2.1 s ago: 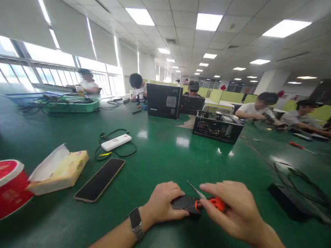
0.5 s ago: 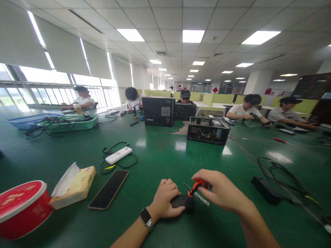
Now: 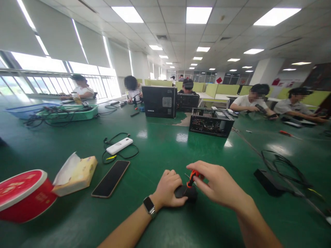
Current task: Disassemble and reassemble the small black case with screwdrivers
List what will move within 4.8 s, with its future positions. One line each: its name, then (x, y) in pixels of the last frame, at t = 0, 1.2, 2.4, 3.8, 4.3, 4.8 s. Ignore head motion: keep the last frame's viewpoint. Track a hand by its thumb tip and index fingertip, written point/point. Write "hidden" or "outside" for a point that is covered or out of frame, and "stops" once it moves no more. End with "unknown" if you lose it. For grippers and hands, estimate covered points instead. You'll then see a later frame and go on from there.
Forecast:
orange-handled screwdriver: (191, 180) (209, 157) (213, 174) stops
small black case body: (187, 195) (184, 192) (185, 185) (183, 179) stops
flat black case cover: (185, 191) (185, 187) (186, 180) (183, 174) stops
left hand: (187, 200)/(180, 190) (188, 197)/(182, 184) (188, 186)/(179, 180) (184, 179)/(177, 174) stops
right hand: (195, 179)/(186, 171) (213, 156)/(215, 158) (224, 174)/(228, 172) unknown

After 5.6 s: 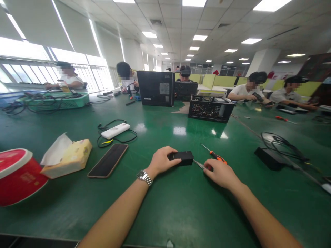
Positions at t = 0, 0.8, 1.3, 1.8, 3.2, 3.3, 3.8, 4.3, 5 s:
clear-handled tester screwdriver: (201, 165) (210, 158) (211, 161) (212, 160) (208, 169) (210, 166) (214, 162) (213, 164) (212, 166)
small black case body: (182, 160) (181, 164) (182, 165) (182, 165) (185, 170) stops
flat black case cover: (182, 155) (181, 158) (182, 160) (182, 159) (184, 164) stops
left hand: (180, 159)/(178, 153) (178, 162)/(176, 157) (179, 165)/(178, 158) (179, 165)/(178, 158) (182, 169)/(181, 161) stops
right hand: (204, 169)/(205, 167) (217, 159)/(215, 160) (218, 160)/(218, 162) (219, 160)/(218, 162) (214, 166)/(216, 168) (216, 163)/(218, 167) (220, 160)/(224, 164) (219, 161)/(223, 164) (218, 162)/(221, 166)

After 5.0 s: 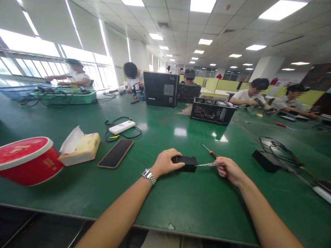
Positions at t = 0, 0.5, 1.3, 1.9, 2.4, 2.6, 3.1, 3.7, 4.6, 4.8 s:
clear-handled tester screwdriver: (211, 165) (210, 160) (206, 164) (204, 166) (203, 165) (203, 165) (206, 165) (206, 166) (207, 168) (206, 170)
left hand: (184, 164)/(182, 158) (183, 161)/(181, 157) (180, 168)/(183, 154) (182, 168)/(182, 150) (184, 167)/(180, 158) (184, 167)/(180, 159) (184, 166)/(181, 157) (183, 165)/(181, 157) (185, 165)/(183, 156) (186, 165)/(183, 156)
right hand: (216, 161)/(219, 164) (214, 157)/(217, 163) (207, 161)/(211, 169) (206, 165)/(206, 169) (206, 165)/(203, 166) (205, 167)/(202, 164) (206, 164)/(206, 164) (204, 169)/(204, 169) (212, 169)/(207, 167) (209, 175)/(205, 170)

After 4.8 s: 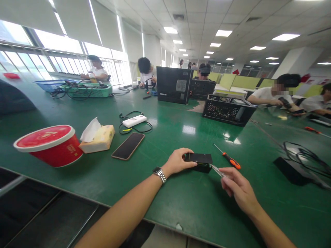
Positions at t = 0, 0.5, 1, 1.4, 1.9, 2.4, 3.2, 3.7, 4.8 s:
clear-handled tester screwdriver: (219, 172) (213, 175) (204, 175) (217, 172) (210, 172) (220, 172) (217, 178) (214, 181) (213, 174)
flat black case cover: (199, 158) (200, 158) (201, 158) (202, 158) (202, 159) (204, 159) (205, 163) (204, 163) (202, 161)
left hand: (196, 164)/(194, 155) (199, 166)/(195, 156) (200, 166)/(197, 158) (200, 166)/(196, 159) (201, 166)/(197, 160) (202, 166)/(201, 158) (201, 173)/(204, 159) (204, 171)/(204, 155) (202, 169)/(200, 161)
right hand: (223, 178)/(217, 172) (213, 185)/(207, 177) (200, 190)/(196, 180) (217, 182)/(208, 173) (208, 187)/(202, 180) (217, 182)/(207, 171) (213, 186)/(206, 179) (210, 186)/(202, 176) (212, 185)/(206, 179)

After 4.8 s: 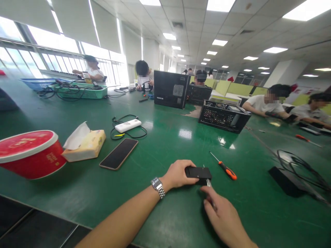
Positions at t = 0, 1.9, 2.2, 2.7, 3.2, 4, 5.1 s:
clear-handled tester screwdriver: (210, 189) hidden (231, 211) stops
flat black case cover: (198, 172) (198, 172) (197, 172) (199, 178) (201, 183) (198, 190) (209, 173)
left hand: (198, 182)/(196, 172) (197, 182)/(195, 171) (196, 183)/(196, 172) (195, 188)/(198, 176) (195, 187)/(199, 175) (193, 184)/(199, 174) (198, 188)/(199, 174)

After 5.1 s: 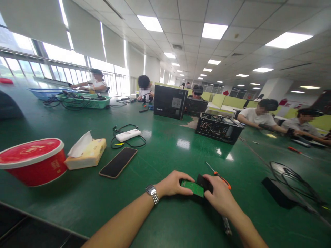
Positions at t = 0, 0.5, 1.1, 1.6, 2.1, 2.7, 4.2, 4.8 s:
small black case body: (193, 190) (194, 190) (192, 189) (193, 190) (192, 188) (203, 183) (258, 189) (264, 188)
flat black case cover: (204, 183) (200, 181) (198, 179) (194, 174) (193, 180) (204, 178) (259, 184) (266, 183)
left hand: (194, 196)/(195, 183) (193, 196)/(195, 183) (193, 196)/(196, 183) (191, 178)/(189, 177) (187, 173)/(184, 180) (180, 162)/(181, 169) (184, 175)/(184, 177) (184, 176)/(184, 178)
right hand: (210, 191)/(202, 178) (209, 184)/(196, 177) (200, 181)/(194, 177) (205, 181)/(200, 179) (194, 192)/(192, 173) (205, 185)/(206, 178) (257, 178)/(266, 181) (247, 177)/(248, 179)

